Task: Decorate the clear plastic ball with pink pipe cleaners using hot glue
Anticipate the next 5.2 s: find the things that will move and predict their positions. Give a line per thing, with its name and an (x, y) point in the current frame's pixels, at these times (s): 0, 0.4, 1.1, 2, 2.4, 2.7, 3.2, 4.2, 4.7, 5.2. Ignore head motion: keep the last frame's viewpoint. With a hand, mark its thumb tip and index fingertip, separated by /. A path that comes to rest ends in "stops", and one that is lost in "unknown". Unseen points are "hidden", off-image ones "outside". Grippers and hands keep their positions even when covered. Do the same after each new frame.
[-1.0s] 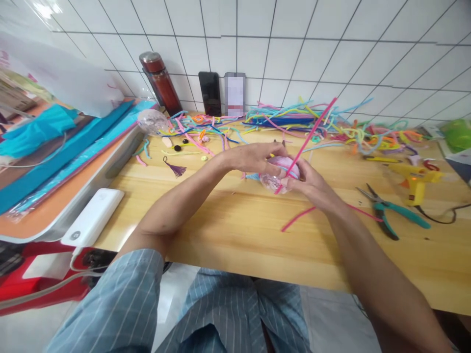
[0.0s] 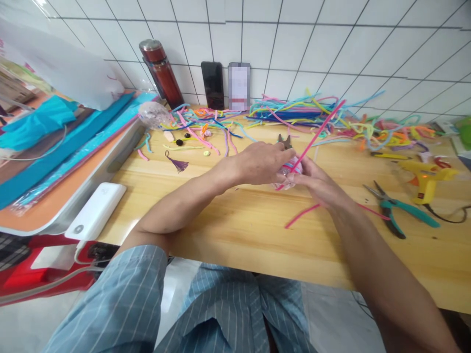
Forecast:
clear plastic ball with blue ears: (288, 174) (287, 175) (279, 174) (295, 170) (297, 167) (302, 163) (304, 164) (308, 166) (308, 167) (306, 171)
long pink pipe cleaner: (300, 160) (299, 161) (296, 161) (310, 151) (311, 169) (316, 168) (317, 170) (325, 171) (331, 172) (322, 178)
left hand: (283, 176)/(288, 160) (285, 176)/(290, 160) (283, 182)/(281, 159) (298, 182)/(304, 159) (298, 178)/(303, 155) (306, 174)/(306, 148) (310, 179)/(309, 146) (314, 177)/(316, 147) (312, 176)/(312, 153) (310, 184)/(311, 159)
right hand: (282, 175)/(281, 156) (282, 173)/(281, 156) (283, 171)/(280, 156) (305, 160)/(298, 160) (310, 169)/(303, 172) (313, 176)/(304, 174) (318, 179)/(305, 173) (328, 177)/(322, 175) (337, 175)/(332, 175) (325, 177)/(319, 178)

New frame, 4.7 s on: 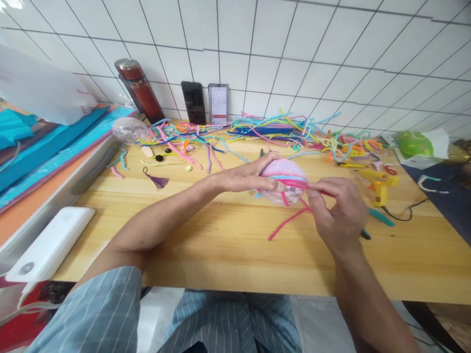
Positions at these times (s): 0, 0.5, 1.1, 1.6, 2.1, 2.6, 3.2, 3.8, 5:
clear plastic ball with blue ears: (283, 181) (282, 185) (281, 186) (283, 181) (280, 176) (278, 176) (277, 176) (276, 174) (272, 186)
long pink pipe cleaner: (302, 185) (296, 191) (297, 189) (302, 183) (303, 180) (300, 184) (298, 183) (296, 179) (288, 185)
left hand: (286, 190)/(287, 167) (285, 198)/(286, 173) (284, 195)/(285, 173) (280, 187)/(287, 164) (266, 175)/(282, 157) (268, 168)/(283, 164) (262, 166)/(279, 168) (274, 170)/(280, 161) (276, 185)/(272, 178)
right hand: (308, 188)/(304, 188) (298, 190)/(293, 191) (300, 189)/(298, 191) (303, 186)/(304, 184) (299, 185)/(307, 186) (297, 187)/(305, 187) (291, 188)/(300, 188) (288, 187)/(292, 184) (277, 197)/(276, 182)

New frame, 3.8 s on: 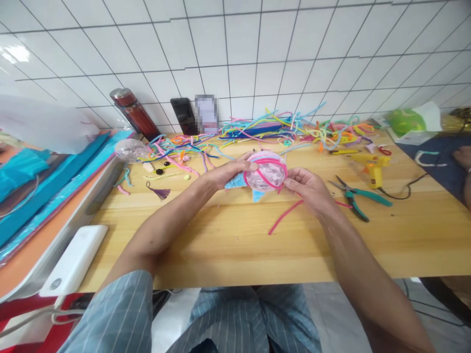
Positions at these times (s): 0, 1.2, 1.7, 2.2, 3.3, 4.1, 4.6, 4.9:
clear plastic ball with blue ears: (266, 172) (264, 183) (267, 182) (260, 183) (263, 185) (263, 189) stops
long pink pipe cleaner: (285, 174) (278, 180) (281, 173) (276, 175) (275, 182) (277, 185) (278, 191) (280, 191)
left hand: (261, 168)/(269, 159) (266, 182)/(265, 176) unknown
right hand: (278, 182)/(283, 179) (270, 193)/(266, 178) (275, 191)/(276, 176) (267, 182)/(276, 175) (263, 186)/(270, 179) (281, 193)/(285, 180) (369, 207)/(381, 202) (372, 192)/(386, 185)

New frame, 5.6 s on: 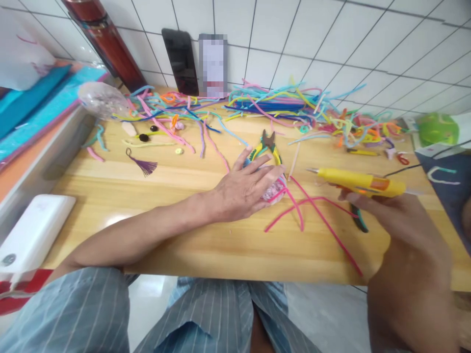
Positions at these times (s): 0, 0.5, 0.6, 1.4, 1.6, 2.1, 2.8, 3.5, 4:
yellow hot glue gun: (358, 183) (335, 191) (332, 193) stops
right hand: (340, 196)/(346, 194) (318, 199)/(320, 199) (318, 201)/(320, 201) (319, 205)/(318, 198) (322, 204)/(320, 198) (321, 205)/(319, 198) (318, 206)/(316, 199) stops

